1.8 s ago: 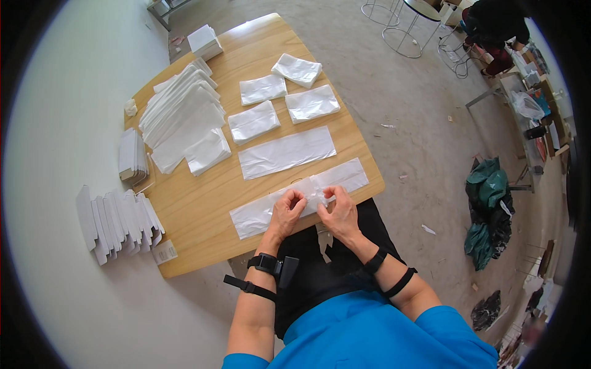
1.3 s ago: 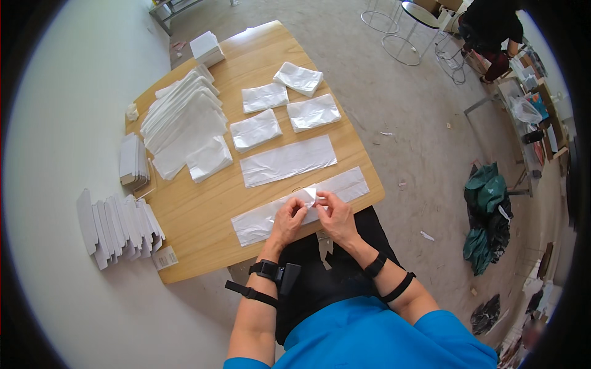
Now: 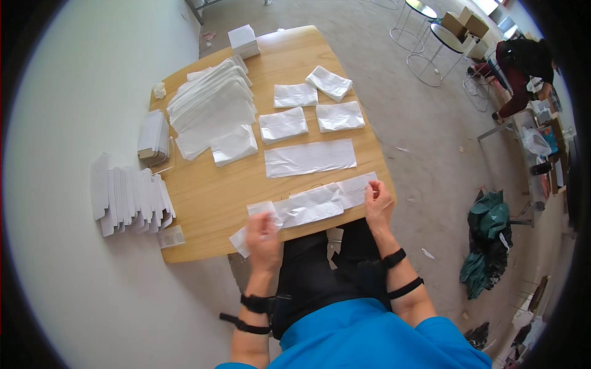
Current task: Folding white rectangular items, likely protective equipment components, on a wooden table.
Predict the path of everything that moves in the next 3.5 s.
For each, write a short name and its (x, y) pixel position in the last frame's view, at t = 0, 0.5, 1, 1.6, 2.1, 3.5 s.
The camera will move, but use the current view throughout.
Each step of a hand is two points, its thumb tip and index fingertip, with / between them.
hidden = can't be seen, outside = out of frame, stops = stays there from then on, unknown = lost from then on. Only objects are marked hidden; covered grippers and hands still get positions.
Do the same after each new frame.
white plastic sheet: (354, 190) (352, 193) (338, 195) (315, 203) (314, 204) (311, 206)
left hand: (269, 223)/(265, 216) (335, 210)/(333, 193) (323, 204)/(315, 189) (297, 200)/(282, 188) (294, 199)/(282, 187) (243, 246)/(243, 249)
right hand: (365, 189)/(367, 183) (373, 189)/(379, 190) (349, 195)/(357, 182) (335, 202)/(337, 198) (336, 194)/(340, 195) (288, 251)/(279, 240)

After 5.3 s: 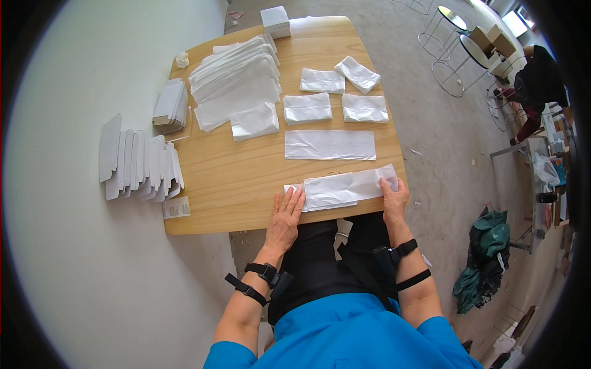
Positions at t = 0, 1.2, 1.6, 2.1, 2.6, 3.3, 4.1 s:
white plastic sheet: (295, 189) (300, 192) (299, 195) (317, 188) (330, 190) (334, 190) (335, 184)
white plastic sheet: (351, 186) (376, 183) stops
left hand: (292, 214)/(303, 194) (303, 214)/(300, 202) (286, 201)/(284, 200) (326, 205)/(325, 200) (320, 201)/(319, 193) (315, 203)/(313, 192) (320, 212)/(315, 167)
right hand: (382, 178)/(385, 177) (320, 192)/(316, 189) (321, 191)/(315, 189) (332, 179)/(331, 193) (346, 185)/(348, 188) (370, 185)/(375, 181) (343, 208)/(333, 172)

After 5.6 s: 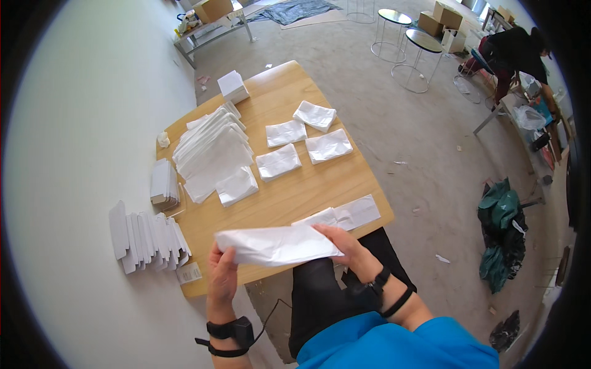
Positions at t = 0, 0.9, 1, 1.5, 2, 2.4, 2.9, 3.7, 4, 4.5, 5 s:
white plastic sheet: (279, 245) (293, 238) stops
left hand: (231, 250)/(232, 236) (258, 248)/(258, 249) (259, 247)/(259, 249) (261, 248)/(259, 248) (319, 229)/(319, 226) (328, 230)/(327, 227) (326, 231)/(327, 228) (325, 230)/(325, 229) (323, 229)/(324, 228) stops
right hand: (318, 223)/(302, 229) (338, 223)/(340, 225) (339, 223)/(341, 226) (338, 224)/(341, 228) (338, 225)/(342, 228) (337, 232)/(339, 231) (332, 233)/(335, 234) (338, 234)/(342, 234) (335, 233)/(341, 232) (341, 219)/(349, 215) (335, 219)/(343, 220)

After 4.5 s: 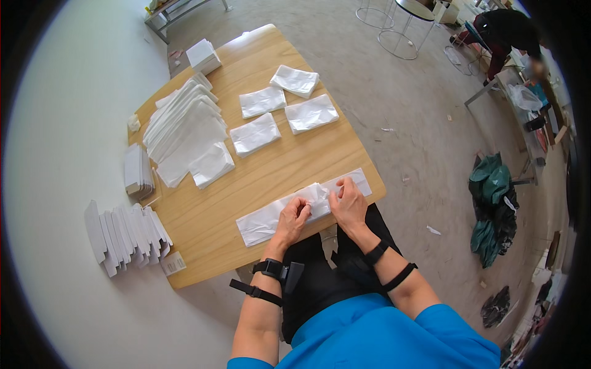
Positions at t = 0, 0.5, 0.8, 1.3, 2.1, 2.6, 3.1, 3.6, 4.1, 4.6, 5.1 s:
white plastic sheet: (353, 182) (353, 182) (353, 182) (353, 182) (340, 191) (336, 192) (301, 204) stops
white plastic sheet: (275, 216) (276, 215) (275, 216) (261, 216) (226, 244) stops
white plastic sheet: hidden hidden hidden (290, 211) (257, 226) stops
left hand: (309, 205)/(307, 208) (309, 206)/(308, 208) (309, 207)/(307, 208) (243, 227)/(243, 224) (320, 206)/(318, 196) (324, 209)/(316, 190) (290, 205)/(275, 197) (284, 208)/(263, 198) (284, 208)/(264, 196) (294, 203)/(293, 199) (290, 206)/(290, 201)
right hand: (329, 194)/(338, 190) (323, 195)/(331, 196) (333, 193)/(330, 192) (330, 196)/(322, 190) (362, 184)/(370, 183) (355, 184)/(361, 180) (302, 220)/(305, 215) (325, 192)/(330, 194) (325, 193)/(331, 194) (323, 192)/(322, 193) (314, 196)/(313, 194)

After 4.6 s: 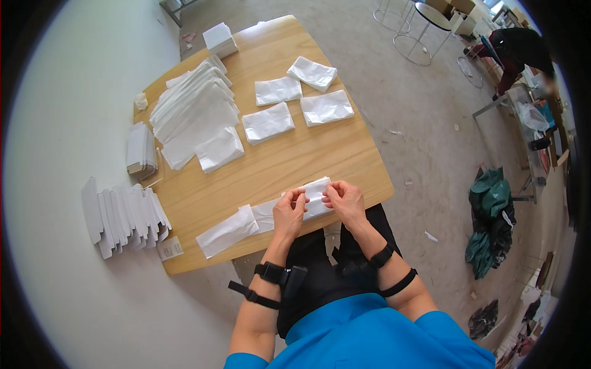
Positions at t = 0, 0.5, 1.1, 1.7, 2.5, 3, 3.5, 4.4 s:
white plastic sheet: (227, 232) (227, 232) (227, 232) (227, 232) (227, 232) (230, 230) (283, 209) (331, 190)
left hand: (301, 196)/(300, 192) (297, 199)/(296, 194) (276, 216)/(274, 213) (287, 208)/(283, 203) (218, 241)/(210, 245) (219, 239)/(218, 244) (284, 233)/(271, 217) (293, 233)/(281, 209)
right hand: (331, 187)/(330, 189) (321, 191)/(320, 189) (340, 186)/(340, 184) (333, 189)/(334, 187) (357, 225)/(356, 223) (300, 257)/(297, 251) (307, 199)/(308, 196) (365, 184)/(365, 180)

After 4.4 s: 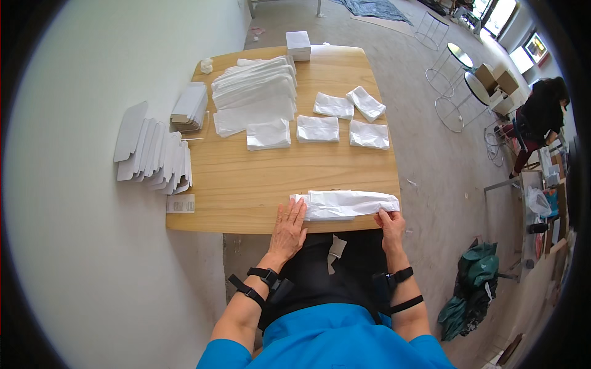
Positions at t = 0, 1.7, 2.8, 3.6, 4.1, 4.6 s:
white plastic sheet: (298, 198) (304, 204) (296, 204) (322, 206) (294, 205) (294, 205)
left hand: (305, 230)/(305, 204) (305, 222)/(303, 211) (275, 207)/(275, 207) (325, 220)/(313, 203) (296, 210)/(292, 206) (300, 212)/(295, 208)
right hand: (381, 209)/(381, 206) (324, 205)/(323, 201) (322, 203)/(322, 201) (326, 205)/(328, 210) (324, 220)/(329, 203) (316, 224)/(327, 204)

